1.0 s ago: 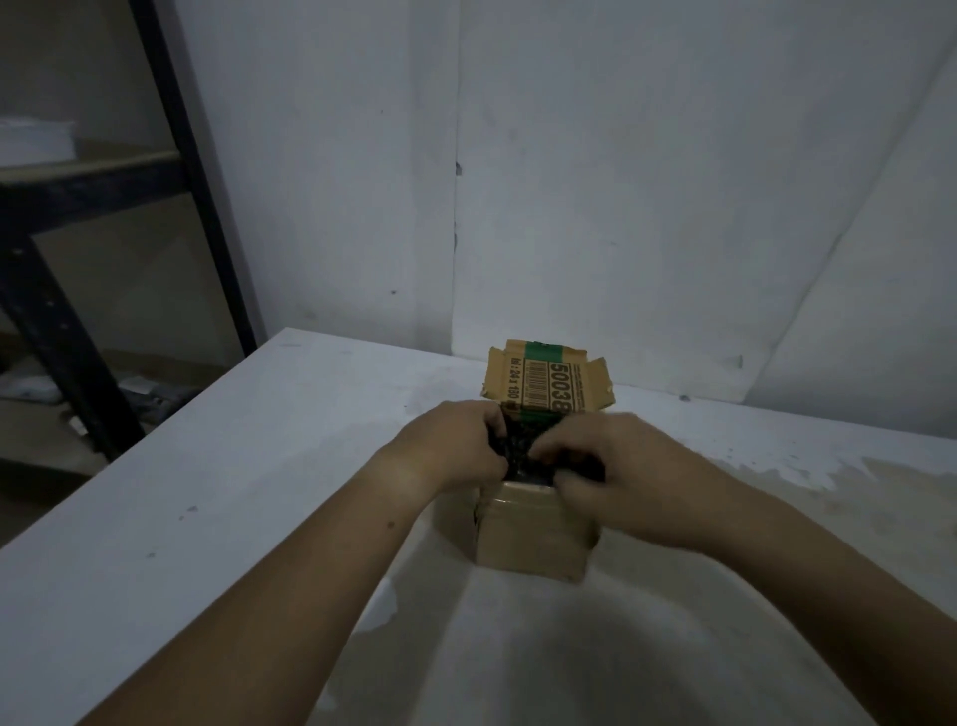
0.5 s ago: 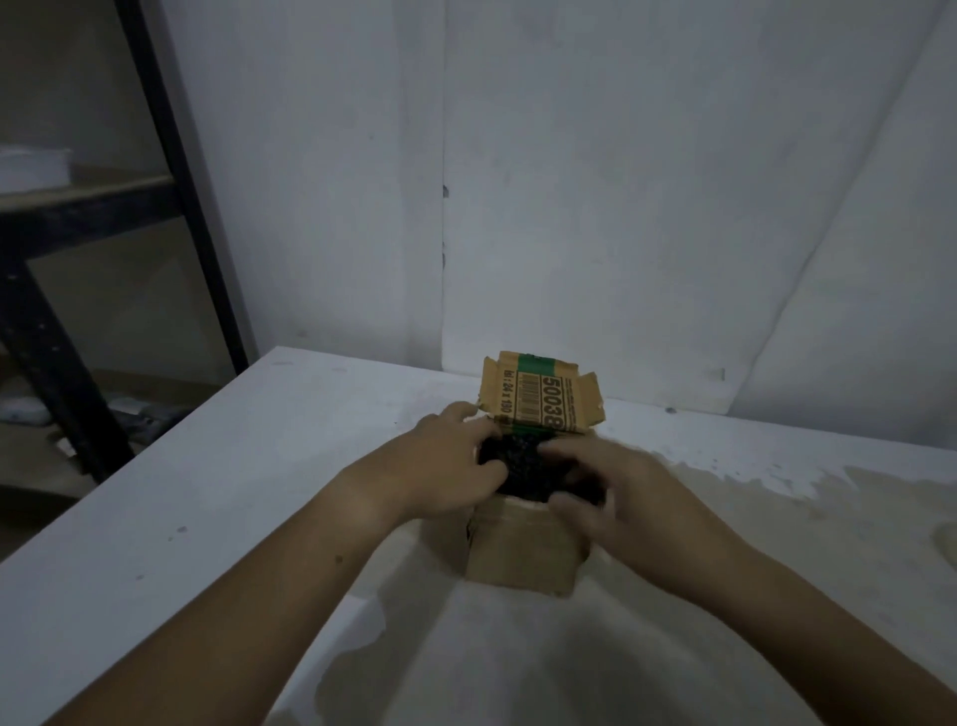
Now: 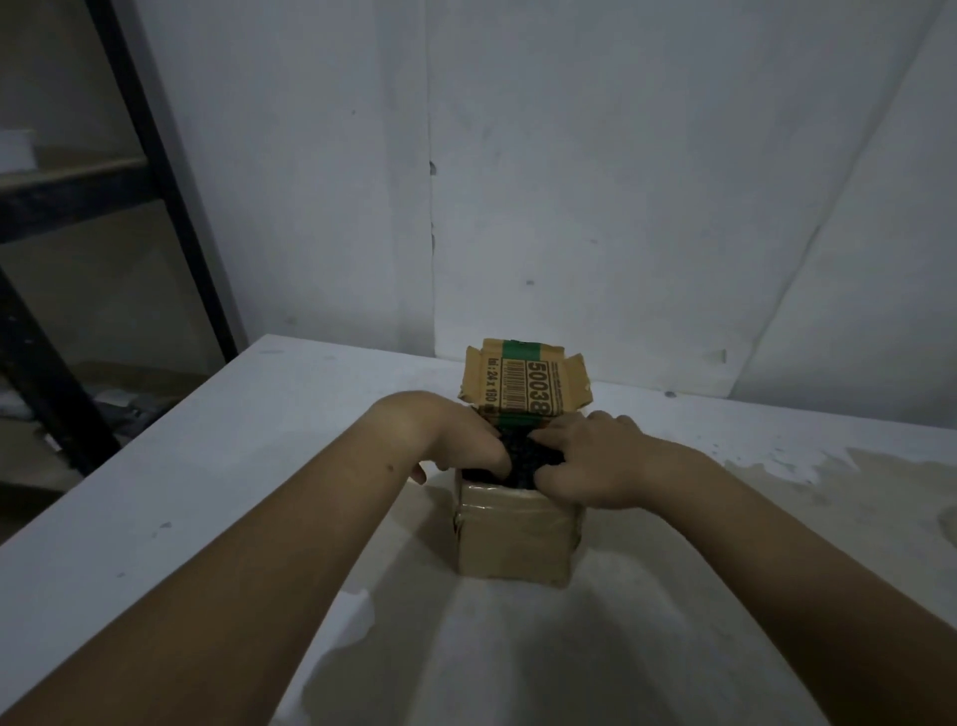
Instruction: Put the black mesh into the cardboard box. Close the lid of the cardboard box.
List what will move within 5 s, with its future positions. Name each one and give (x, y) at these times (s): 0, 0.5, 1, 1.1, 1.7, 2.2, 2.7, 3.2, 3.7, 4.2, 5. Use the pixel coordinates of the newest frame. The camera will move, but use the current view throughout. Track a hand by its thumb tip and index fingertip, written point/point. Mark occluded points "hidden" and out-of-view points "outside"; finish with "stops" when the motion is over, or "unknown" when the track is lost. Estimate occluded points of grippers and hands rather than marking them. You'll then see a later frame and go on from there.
left hand: (508, 471)/(503, 439) (511, 467)/(515, 415) (482, 399)/(446, 360) (472, 383)/(450, 355) (455, 408)/(491, 388) (467, 458)/(490, 419) (470, 459)/(498, 428) (488, 471)/(499, 429) (508, 457)/(500, 423) (497, 460)/(497, 435) (491, 463)/(507, 425)
right hand: (533, 473)/(524, 426) (561, 482)/(577, 476) (619, 415)/(627, 382) (612, 412)/(618, 383) (599, 446)/(584, 421) (590, 470)/(574, 448) (583, 497)/(580, 469) (535, 491)/(524, 456) (543, 512)/(541, 507) (542, 546)/(537, 550) (543, 538)/(536, 539)

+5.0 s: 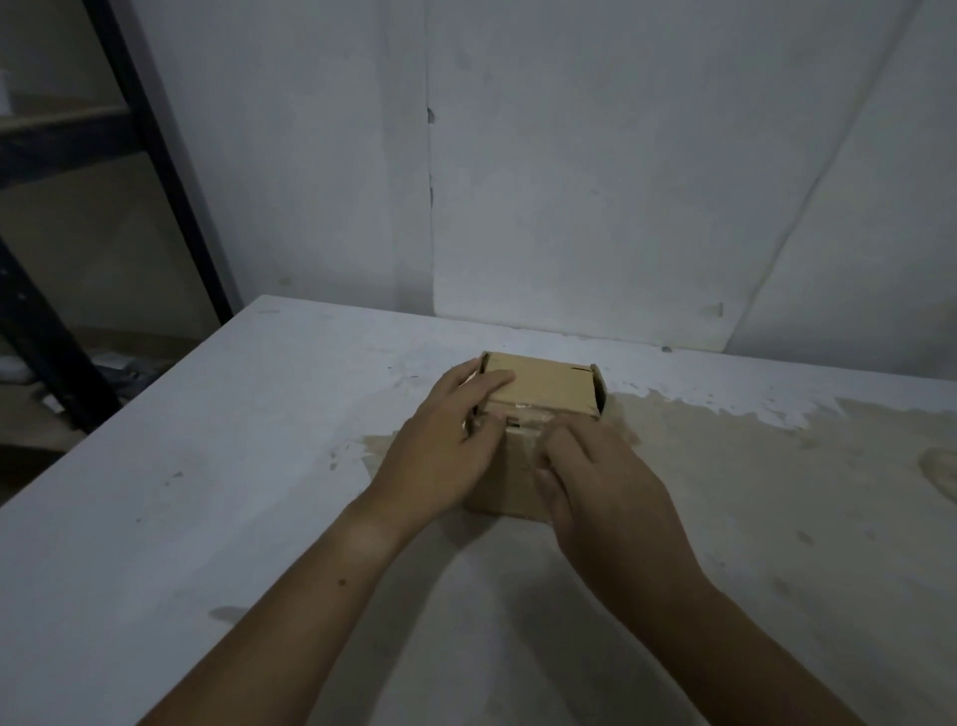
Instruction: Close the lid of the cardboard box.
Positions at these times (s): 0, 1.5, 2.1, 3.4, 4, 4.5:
small brown cardboard box: (531, 434) (538, 440) (537, 441) (535, 443) (537, 438) (539, 411)
left hand: (499, 405)/(513, 369) (527, 474)/(512, 379) (513, 411)/(483, 345) (491, 379)/(490, 346) (519, 459)/(517, 403) (535, 438)/(518, 383)
right hand: (550, 473)/(544, 473) (534, 468)/(572, 372) (590, 444)/(594, 412) (592, 391)/(586, 369) (548, 477)/(598, 384) (553, 445)/(597, 367)

